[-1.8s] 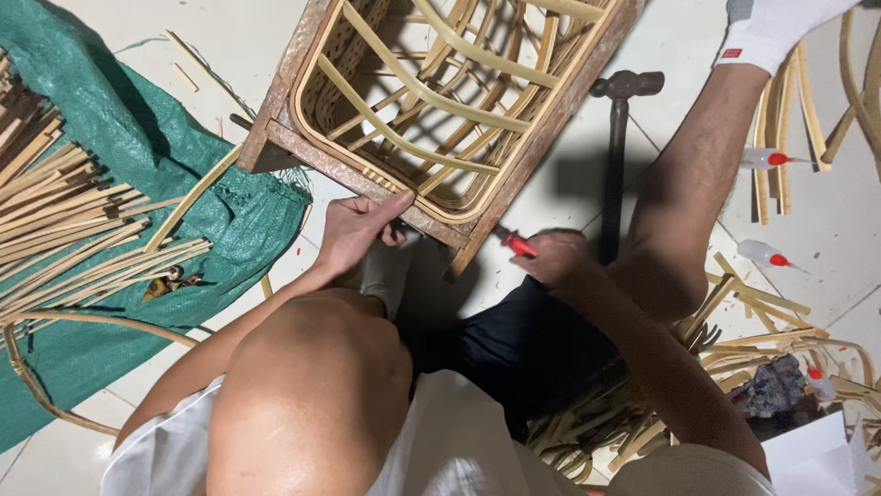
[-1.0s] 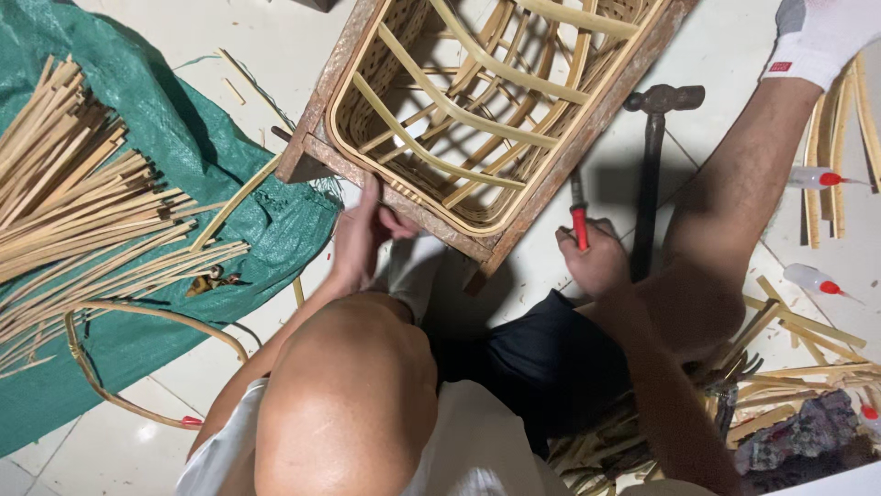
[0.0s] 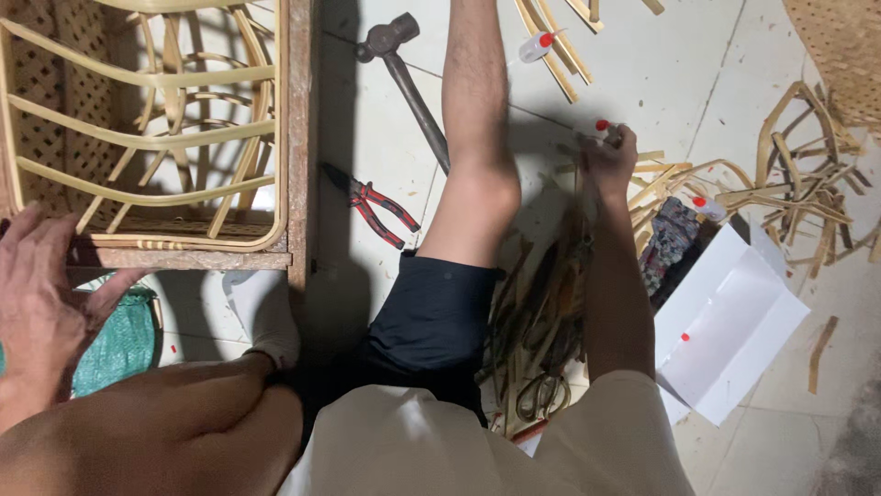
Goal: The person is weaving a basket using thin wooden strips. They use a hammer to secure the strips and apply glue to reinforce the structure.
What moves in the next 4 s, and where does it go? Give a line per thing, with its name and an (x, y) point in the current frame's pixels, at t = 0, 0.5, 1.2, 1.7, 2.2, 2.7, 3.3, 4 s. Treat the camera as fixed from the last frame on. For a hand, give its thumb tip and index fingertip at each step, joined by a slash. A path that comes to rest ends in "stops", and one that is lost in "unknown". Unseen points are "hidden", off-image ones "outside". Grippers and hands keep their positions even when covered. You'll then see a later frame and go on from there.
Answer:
woven basket in wooden frame: (145, 124) (147, 150) (155, 167) (160, 163) (146, 162) (168, 138) (189, 143) (170, 118)
small glue bottle with red cap: (606, 134) (595, 107) (329, 246) (312, 253) (264, 269) (208, 275) (315, 130) (600, 117)
left hand: (138, 268)/(63, 232) (172, 291)/(103, 259) (196, 285)/(117, 243) (199, 284)/(124, 244) (85, 262)/(39, 237) (78, 258)/(99, 241) (75, 266)/(96, 253) (74, 271)/(109, 308)
right hand: (586, 137)/(609, 126) (581, 97)/(581, 101) (345, 259)/(331, 222) (341, 266)/(321, 234) (293, 278)/(274, 246) (248, 286)/(224, 251) (347, 135)/(330, 115) (577, 108)/(598, 104)

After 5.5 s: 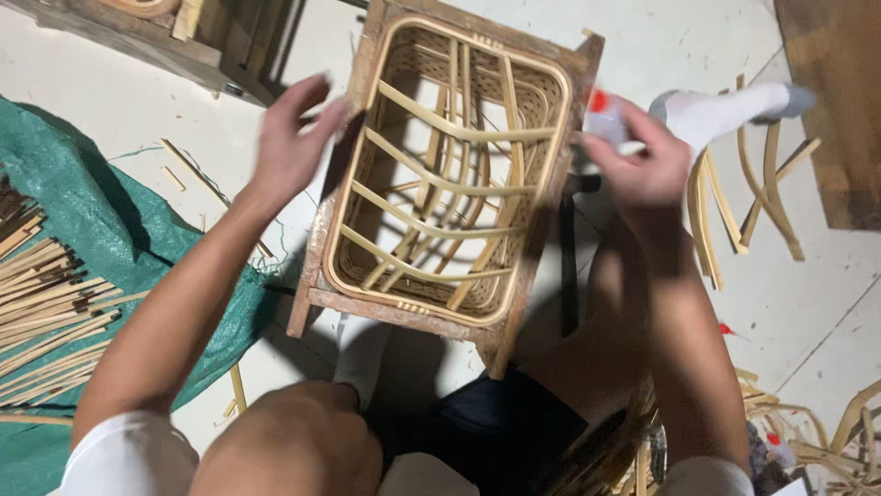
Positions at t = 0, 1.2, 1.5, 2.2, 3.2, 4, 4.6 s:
woven basket in wooden frame: (447, 176) (436, 163) (443, 158) (445, 159) (438, 160) (437, 152) (436, 151)
small glue bottle with red cap: (603, 121) (495, 29) (511, 36) (549, 51) (583, 66) (569, 166) (565, 163)
left hand: (345, 105)/(324, 73) (376, 112)/(347, 55) (376, 114)/(349, 59) (370, 114)/(350, 57) (359, 114)/(347, 53) (362, 101)/(357, 45) (359, 102)/(354, 47)
right hand: (588, 142)/(609, 109) (506, 51)/(511, 15) (521, 62)/(526, 19) (556, 71)/(566, 30) (584, 86)/(595, 50) (577, 165)/(554, 160) (578, 160)/(550, 173)

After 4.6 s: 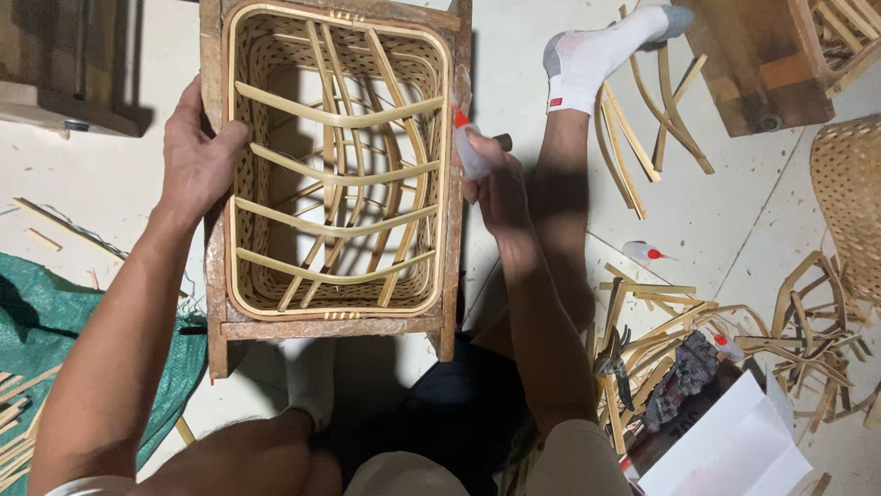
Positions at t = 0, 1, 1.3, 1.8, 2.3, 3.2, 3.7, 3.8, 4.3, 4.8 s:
woven basket in wooden frame: (337, 165) (340, 162) (338, 166) (339, 165) (342, 169) (342, 190) (341, 204) (343, 205) stops
small glue bottle with red cap: (469, 149) (463, 219) (461, 243) (458, 267) (460, 302) (469, 350) (494, 311) (490, 311) (482, 328) (468, 336)
left hand: (236, 133)/(213, 72) (238, 129)/(203, 65) (236, 128)/(213, 61) (234, 125)/(209, 59) (231, 120)/(232, 90) (241, 123)/(219, 105) (261, 314)/(214, 271) stops
right hand: (482, 142)/(461, 159) (469, 213)/(454, 225) (467, 237)/(452, 251) (462, 259)/(449, 277) (466, 297)/(450, 311) (461, 360)/(467, 344) (498, 324)/(500, 296) (497, 324)/(498, 297) (483, 339)/(486, 311) (469, 349)/(471, 322)

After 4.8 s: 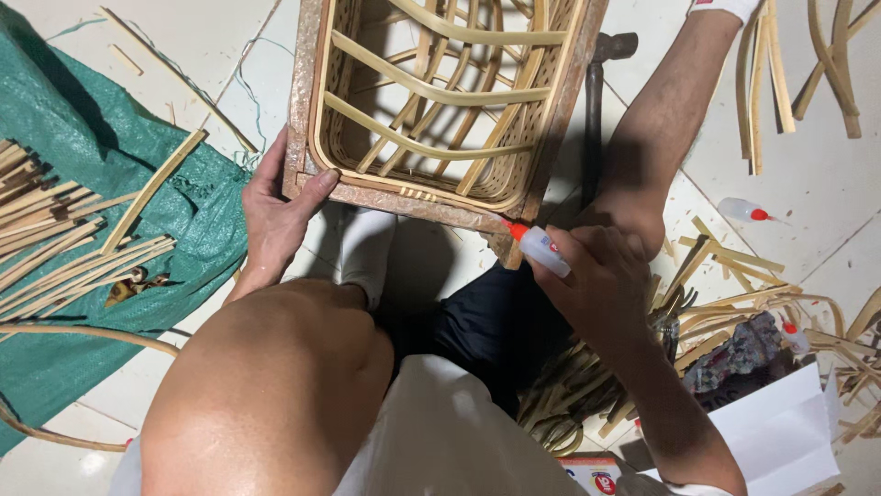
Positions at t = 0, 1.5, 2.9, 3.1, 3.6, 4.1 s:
woven basket in wooden frame: (438, 85) (449, 66) (453, 42) stops
small glue bottle with red cap: (541, 248) (464, 217) (337, 87) (327, 80) (324, 65) (338, 19)
left hand: (334, 176)/(293, 125) (338, 183)/(295, 125) (298, 162)/(297, 142) stops
right hand: (538, 263)/(549, 233) (467, 234)/(470, 205) (359, 79)/(327, 57) (347, 71)/(313, 48) (339, 43)/(311, 22) (358, 9)/outside

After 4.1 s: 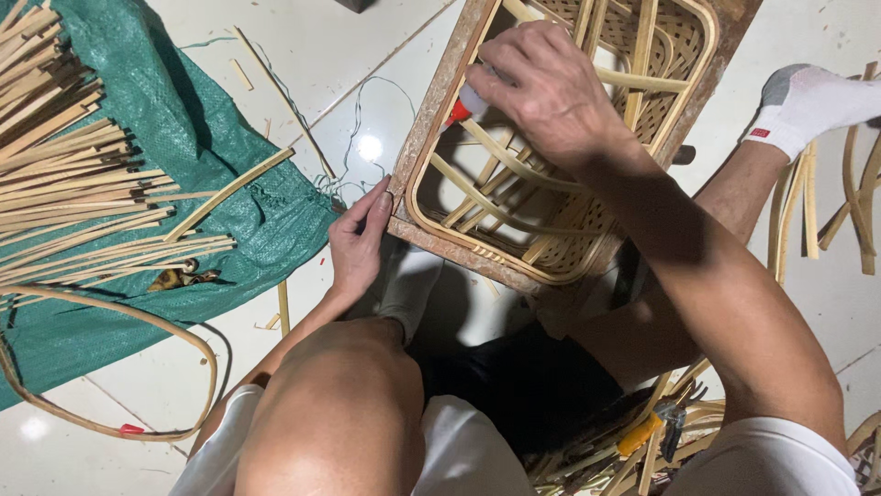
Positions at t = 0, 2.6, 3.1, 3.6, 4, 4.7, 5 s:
woven basket in wooden frame: (564, 135) (551, 109) stops
small glue bottle with red cap: (472, 98) hidden outside outside outside outside outside

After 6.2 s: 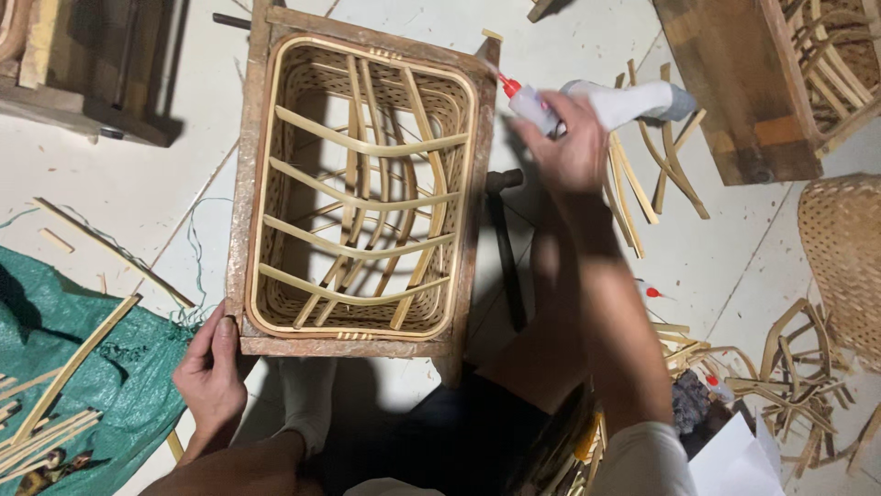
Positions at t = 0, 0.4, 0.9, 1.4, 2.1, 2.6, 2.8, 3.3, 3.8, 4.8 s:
woven basket in wooden frame: (362, 190) (359, 191) (364, 188) (364, 187) (362, 184) (365, 181) (365, 181) (366, 186) (365, 193) (359, 210)
small glue bottle with red cap: (530, 107) (498, 168) (522, 125) (515, 146) (493, 177) (494, 217) (491, 215) (487, 256) (482, 283) (470, 358)
right hand: (517, 125)/(532, 103) (514, 159)/(487, 172) (514, 138)/(533, 110) (512, 159)/(518, 158) (504, 170)/(480, 186) (514, 211)/(490, 208) (503, 206)/(485, 217) (500, 251)/(476, 258) (494, 278)/(474, 287) (479, 356)/(461, 365)

